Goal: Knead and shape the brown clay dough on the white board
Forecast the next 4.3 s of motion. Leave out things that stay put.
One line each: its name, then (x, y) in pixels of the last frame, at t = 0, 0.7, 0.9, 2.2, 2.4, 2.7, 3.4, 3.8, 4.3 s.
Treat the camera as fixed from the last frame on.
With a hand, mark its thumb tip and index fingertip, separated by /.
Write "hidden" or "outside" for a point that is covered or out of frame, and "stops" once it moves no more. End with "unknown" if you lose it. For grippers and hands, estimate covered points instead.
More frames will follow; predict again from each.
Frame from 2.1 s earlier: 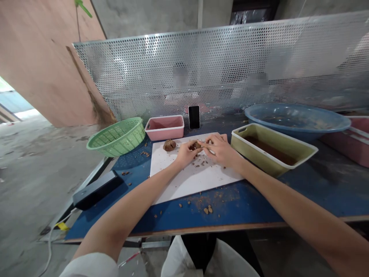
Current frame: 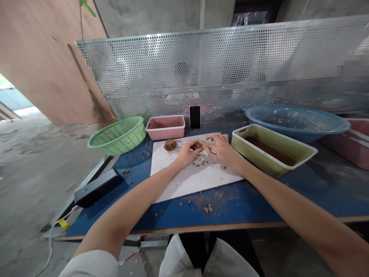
left hand: (203, 149)/(202, 147) (201, 149)/(203, 145) (201, 149)/(203, 145) (203, 151)/(203, 148) (203, 151)/(203, 147) (207, 154)/(205, 154) (205, 149)/(203, 156) (203, 150)/(203, 154) (202, 149)/(204, 151)
right hand: (206, 150)/(197, 143) (203, 152)/(194, 146) (203, 152)/(194, 146) (207, 149)/(197, 144) (206, 151)/(198, 145) (205, 154)/(198, 147) (202, 153)/(199, 151) (202, 154)/(198, 149) (202, 152)/(198, 145)

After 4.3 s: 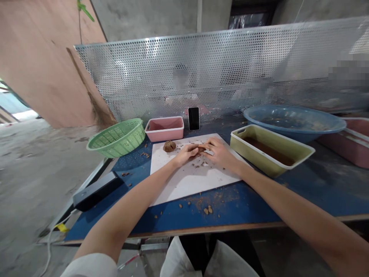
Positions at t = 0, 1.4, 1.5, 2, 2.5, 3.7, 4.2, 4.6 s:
left hand: (201, 150)/(203, 152) (202, 148)/(202, 150) (202, 148)/(202, 150) (202, 147)/(199, 153) (200, 147)/(200, 151) (200, 148)/(201, 147) (202, 150)/(200, 142) (205, 155)/(202, 145)
right hand: (201, 153)/(197, 146) (202, 150)/(201, 144) (202, 150)/(201, 145) (200, 152)/(200, 146) (200, 152)/(200, 146) (200, 150)/(200, 144) (205, 144)/(205, 145) (204, 144)/(204, 148)

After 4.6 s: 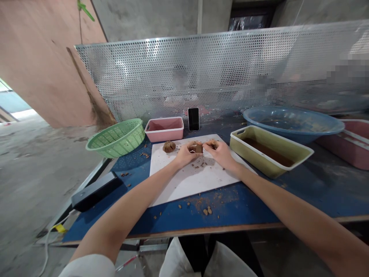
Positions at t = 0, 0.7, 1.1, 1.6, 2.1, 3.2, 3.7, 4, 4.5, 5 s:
brown clay piece: (197, 148) (197, 148) (196, 148) (197, 149) (197, 148) (205, 149) (204, 149) (204, 150) (204, 149) (200, 149)

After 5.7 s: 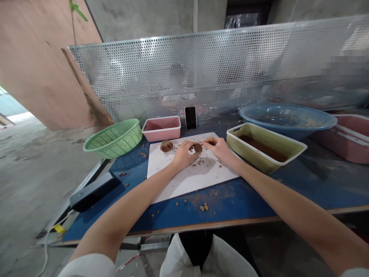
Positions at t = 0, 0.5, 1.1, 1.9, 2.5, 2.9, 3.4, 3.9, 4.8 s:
right hand: (202, 145)/(204, 148) (203, 143)/(205, 147) (198, 145)/(198, 148) (199, 142)/(198, 148) (199, 142)/(195, 149) (199, 143)/(194, 148) (199, 144)/(195, 150) (198, 146)/(193, 150) (197, 150)/(200, 155)

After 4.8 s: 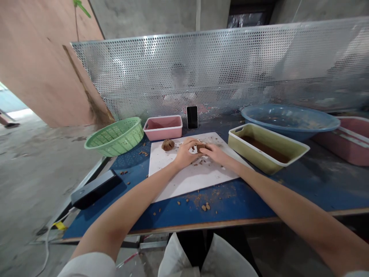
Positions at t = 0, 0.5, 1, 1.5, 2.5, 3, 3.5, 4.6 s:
left hand: (206, 153)/(203, 146) (206, 153)/(205, 147) (203, 152)/(203, 145) (201, 150)/(201, 137) (199, 151)/(205, 142) (199, 150)/(203, 142) (201, 149)/(199, 141) (203, 150)/(201, 143)
right hand: (199, 150)/(202, 154) (197, 150)/(201, 156) (200, 151)/(201, 155) (201, 146)/(204, 151) (201, 150)/(202, 152) (200, 149)/(202, 152) (203, 143)/(204, 148) (203, 142)/(204, 147)

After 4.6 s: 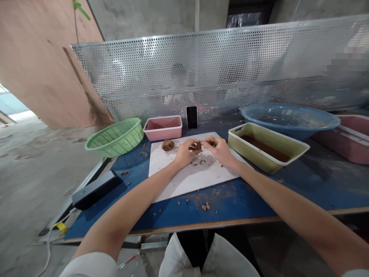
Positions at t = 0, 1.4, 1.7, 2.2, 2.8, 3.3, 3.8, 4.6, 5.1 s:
right hand: (203, 142)/(204, 147) (229, 132)/(240, 141) (219, 131)/(221, 122) (199, 153)/(192, 143) (200, 151)/(193, 145) (201, 152)/(193, 146) (201, 152)/(193, 148) (199, 156)/(196, 147) (198, 154)/(196, 147)

